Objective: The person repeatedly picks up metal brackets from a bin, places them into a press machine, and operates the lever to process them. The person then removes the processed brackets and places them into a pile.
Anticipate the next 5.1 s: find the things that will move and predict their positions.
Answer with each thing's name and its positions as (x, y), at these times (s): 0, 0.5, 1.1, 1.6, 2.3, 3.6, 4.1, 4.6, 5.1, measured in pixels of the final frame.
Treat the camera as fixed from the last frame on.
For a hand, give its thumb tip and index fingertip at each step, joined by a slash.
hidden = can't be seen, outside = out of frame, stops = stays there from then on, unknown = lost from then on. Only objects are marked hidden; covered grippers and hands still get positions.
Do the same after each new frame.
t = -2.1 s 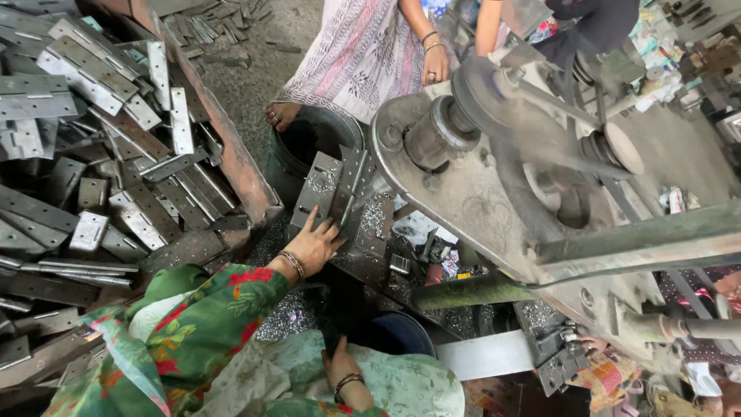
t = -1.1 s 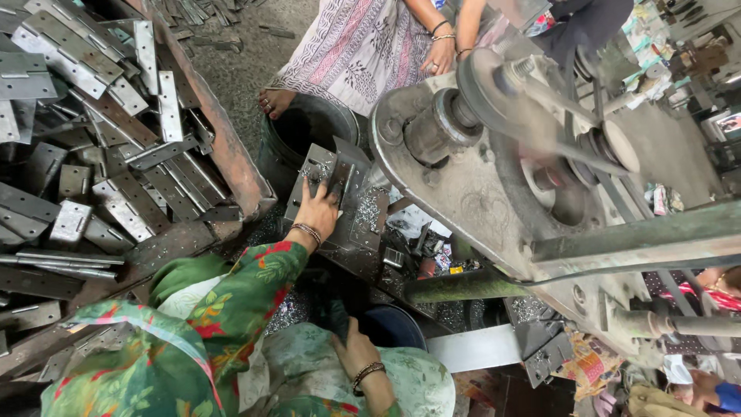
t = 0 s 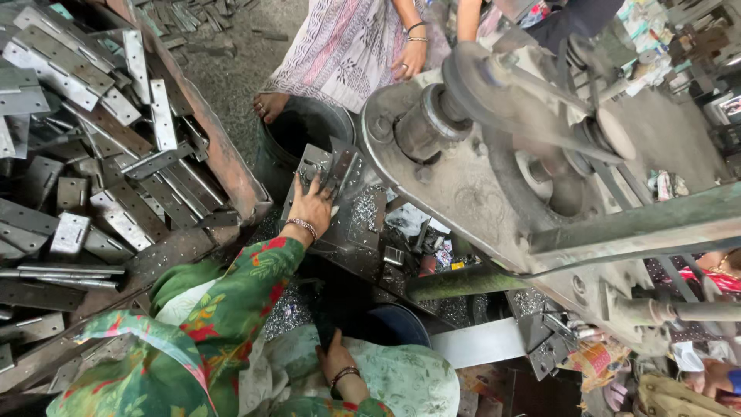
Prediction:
dark green wrapped press lever: (325, 328) (342, 320) (343, 326) (343, 326) (340, 318) (322, 329) (340, 317) (337, 321) (351, 299)
long steel hinge: (344, 176) (333, 214) (339, 233) (343, 226) (341, 206) (338, 184) (345, 172) (346, 170) (348, 167)
left hand: (330, 209)/(327, 197) (323, 256)/(321, 244) (328, 236)/(333, 225) (319, 210)/(321, 194) (333, 241)/(327, 231) (329, 212)/(327, 207) (333, 214)/(330, 202) (341, 202)/(333, 191) (169, 194)/(165, 187)
right hand: (317, 346)/(341, 326) (334, 333)/(353, 316) (355, 298)/(371, 277) (350, 264)/(351, 245) (335, 339)/(355, 310) (325, 344)/(344, 317) (338, 338)/(358, 314) (335, 333)/(352, 311) (355, 319)/(369, 297)

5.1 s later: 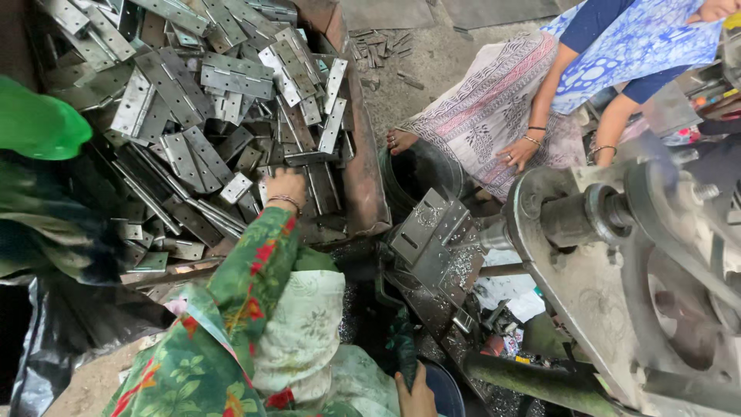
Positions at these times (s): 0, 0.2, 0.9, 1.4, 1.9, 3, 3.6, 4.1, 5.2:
dark green wrapped press lever: (405, 351) (408, 351) (395, 357) (401, 365) (395, 366) (390, 365) (396, 361) (393, 361) (367, 365)
long steel hinge: hidden (272, 160) (385, 236) (430, 264) (434, 257) (441, 240) (437, 248) (439, 241) (447, 231)
left hand: (299, 189)/(298, 182) (283, 183)/(286, 166) (377, 246)/(396, 237) (404, 295)/(422, 290) (406, 289)/(422, 285) (419, 276)/(417, 267) (419, 278)/(417, 268) (418, 267)/(415, 261) (421, 257)/(424, 244)
right hand: (398, 372)/(418, 357) (401, 374)/(421, 359) (383, 380)/(402, 367) (385, 379)/(405, 368) (377, 380)/(398, 371) (377, 381)/(399, 370) (383, 379)/(404, 366) (381, 380)/(402, 368) (348, 373)/(372, 364)

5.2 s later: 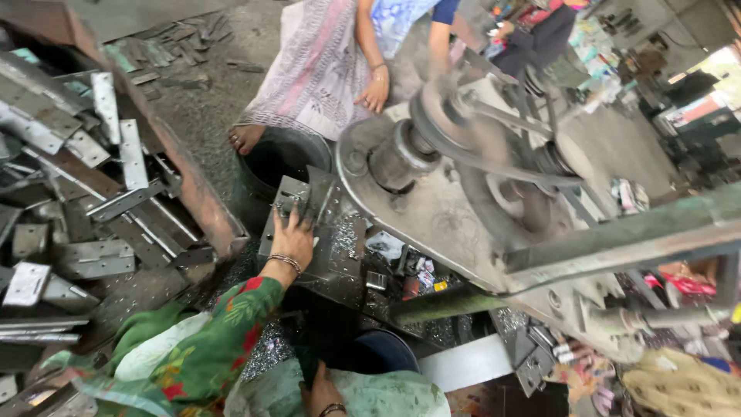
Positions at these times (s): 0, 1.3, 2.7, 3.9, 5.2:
dark green wrapped press lever: (309, 363) (324, 342) (327, 346) (317, 360) (318, 354)
long steel hinge: (323, 202) (323, 264) (320, 248) (322, 226) (328, 199)
left hand: (310, 238)/(309, 224) (313, 278)/(319, 262) (315, 291)/(308, 268) (311, 262)/(309, 256) (319, 240)/(314, 226)
right hand: (298, 379)/(319, 357) (328, 355)/(346, 335) (320, 363)/(338, 329) (310, 382)/(333, 357) (308, 369)/(332, 344)

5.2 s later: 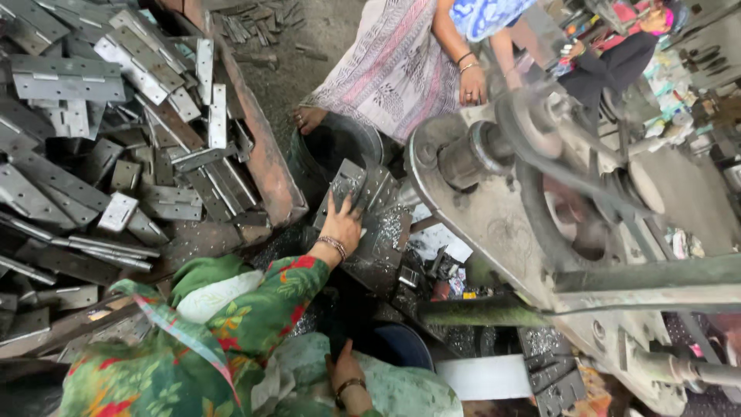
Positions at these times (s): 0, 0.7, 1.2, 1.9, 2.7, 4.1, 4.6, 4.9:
dark green wrapped press lever: (336, 339) (363, 320) (363, 320) (355, 333) (337, 322) (325, 340) (349, 336) (352, 332)
long steel hinge: hidden hidden hidden hidden (252, 175) (355, 218) (360, 225) (362, 221)
shiny folded steel hinge: (118, 212) (111, 217) (112, 208) (139, 218) stops
left hand: (360, 230)/(356, 216) (170, 203)/(167, 190) (175, 224)/(179, 212) (213, 235)/(222, 223) (256, 190)/(251, 153) (338, 263)/(353, 252) (340, 255)/(344, 240) (347, 255)/(344, 247)
right hand: (325, 351)/(350, 333) (358, 341)/(374, 324) (358, 341)/(372, 326) (348, 351)/(365, 330) (334, 346)/(352, 331) (313, 359)/(342, 341) (343, 355)/(363, 339) (348, 350)/(369, 334)

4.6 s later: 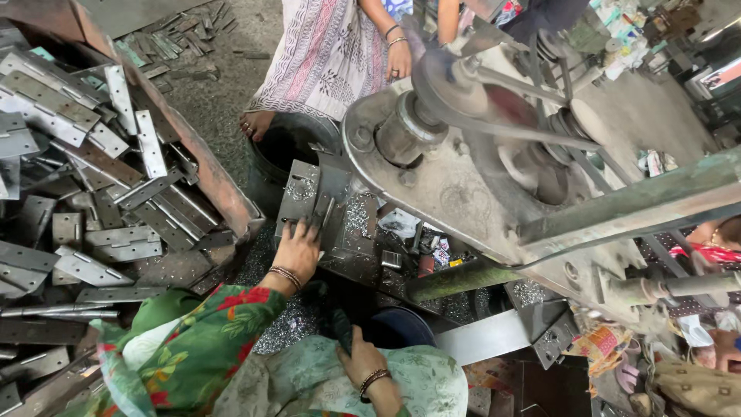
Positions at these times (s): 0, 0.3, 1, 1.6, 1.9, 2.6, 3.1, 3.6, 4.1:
dark green wrapped press lever: (342, 328) (343, 324) (341, 326) (344, 328) (329, 338) (340, 323) (352, 329) (352, 329) (341, 315)
long steel hinge: (326, 217) (327, 212) (330, 197) (334, 191) (333, 181) (325, 223) (329, 237) (338, 237) (329, 217)
left hand: (313, 252)/(314, 235) (319, 250)/(315, 242) (320, 230)/(318, 222) (326, 226)/(322, 212) (324, 218)/(322, 203) (313, 265)/(312, 252) (316, 241)/(319, 228) (314, 226)/(310, 205) (322, 256)/(321, 228)
right hand: (337, 349)/(356, 327) (341, 343)/(360, 322) (342, 352)/(358, 334) (339, 353)/(357, 333) (321, 358)/(345, 334) (335, 343)/(352, 323) (354, 315)/(367, 296) (360, 264)/(368, 255) (337, 329)/(352, 301)

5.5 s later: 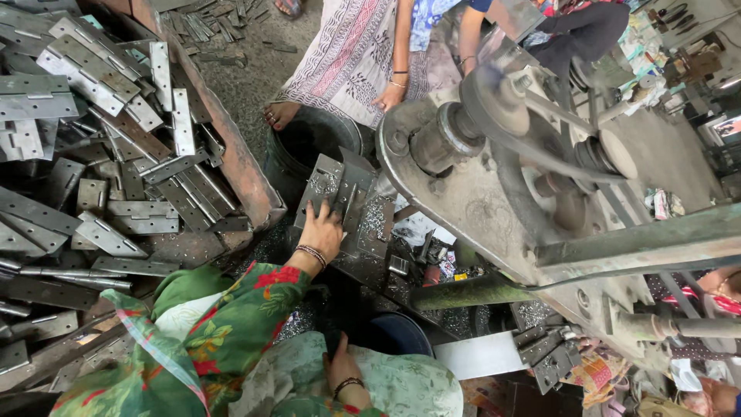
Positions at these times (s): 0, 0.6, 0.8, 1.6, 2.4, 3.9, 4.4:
dark green wrapped press lever: (331, 337) (330, 340) (332, 332) (338, 330) (351, 321) (360, 309) (357, 311)
long steel hinge: (350, 203) (352, 194) (351, 192) (350, 185) (358, 178) stops
left hand: (339, 235)/(334, 228) (340, 226)/(337, 219) (340, 236)/(339, 222) (334, 226)/(334, 209) (318, 206)/(316, 187) (162, 248)/(168, 234) (163, 253)/(174, 234)
right hand: (325, 352)/(348, 329) (323, 358)/(347, 334) (325, 351)/(347, 329) (336, 355)/(354, 332) (345, 337)/(365, 320) (357, 331)/(372, 313) (356, 338)/(369, 320)

